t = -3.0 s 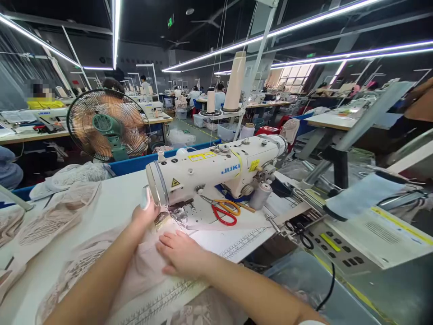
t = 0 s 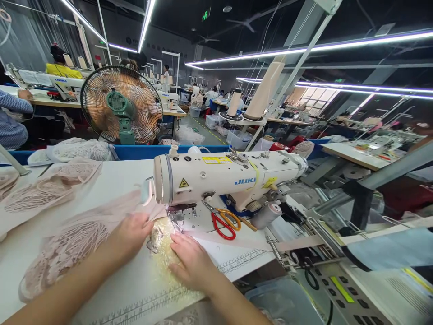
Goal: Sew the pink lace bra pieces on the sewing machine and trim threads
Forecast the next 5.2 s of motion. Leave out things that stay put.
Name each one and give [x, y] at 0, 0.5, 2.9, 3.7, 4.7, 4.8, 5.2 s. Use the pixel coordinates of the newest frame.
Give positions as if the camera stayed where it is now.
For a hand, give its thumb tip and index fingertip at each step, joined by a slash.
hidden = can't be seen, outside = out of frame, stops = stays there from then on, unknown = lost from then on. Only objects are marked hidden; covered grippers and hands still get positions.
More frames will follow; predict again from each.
pink lace bra piece: [88, 237] [94, 215] [99, 203] stops
pink lace bra piece: hidden hidden [88, 250] [76, 262] [70, 257] [71, 257] [73, 251]
left hand: [141, 231]/[148, 232] [90, 256]/[96, 236] [97, 235]/[106, 225] [164, 254]/[167, 238] [160, 252]/[167, 236] [160, 249]/[167, 235] [162, 240]/[167, 228]
right hand: [170, 270]/[168, 248] outside/[171, 319] [169, 234]/[163, 237] [181, 268]/[174, 262] [183, 277]/[175, 268] [183, 276]/[175, 268] [180, 276]/[173, 263]

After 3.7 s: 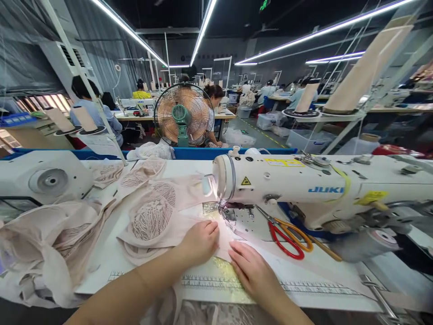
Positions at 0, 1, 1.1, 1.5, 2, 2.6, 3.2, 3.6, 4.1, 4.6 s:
pink lace bra piece: [156, 226] [153, 221] [154, 221] [155, 218] [155, 218] [156, 215] [160, 213] [160, 212] stops
left hand: [217, 243]/[220, 231] [213, 241]/[219, 228] [213, 238]/[219, 228] [215, 231]/[219, 221] [220, 225]/[219, 218] [216, 223]/[219, 216] [210, 236]/[220, 235] [206, 226]/[218, 229] [204, 220]/[218, 225] [201, 219]/[217, 226]
right hand: [235, 261]/[227, 254] [237, 270]/[229, 259] [237, 269]/[229, 258] [234, 268]/[227, 254] [234, 270]/[227, 257] [227, 265]/[222, 247] [223, 261]/[219, 243] [224, 261]/[221, 246] stops

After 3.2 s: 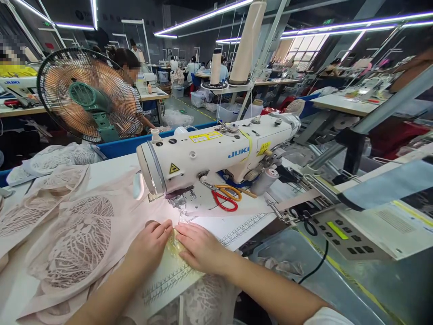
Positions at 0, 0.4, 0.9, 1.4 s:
left hand: [164, 237]/[174, 229] [156, 229]/[171, 224] [153, 224]/[169, 221] [150, 224]/[168, 222]

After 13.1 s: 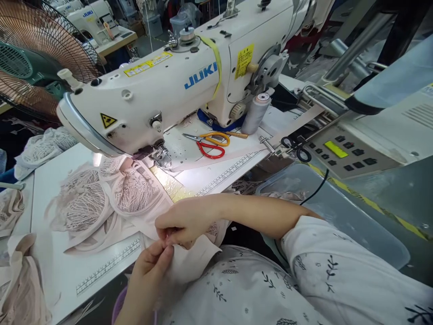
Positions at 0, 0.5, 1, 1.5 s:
red-handled scissors: [206, 146] [202, 146] [241, 223] hidden
left hand: [172, 246]/[177, 242] [162, 248]/[168, 240] [164, 249]/[170, 247] [168, 244]/[170, 245]
right hand: [169, 242]/[168, 242] [212, 146]/[212, 142] [229, 238]/[236, 220] unknown

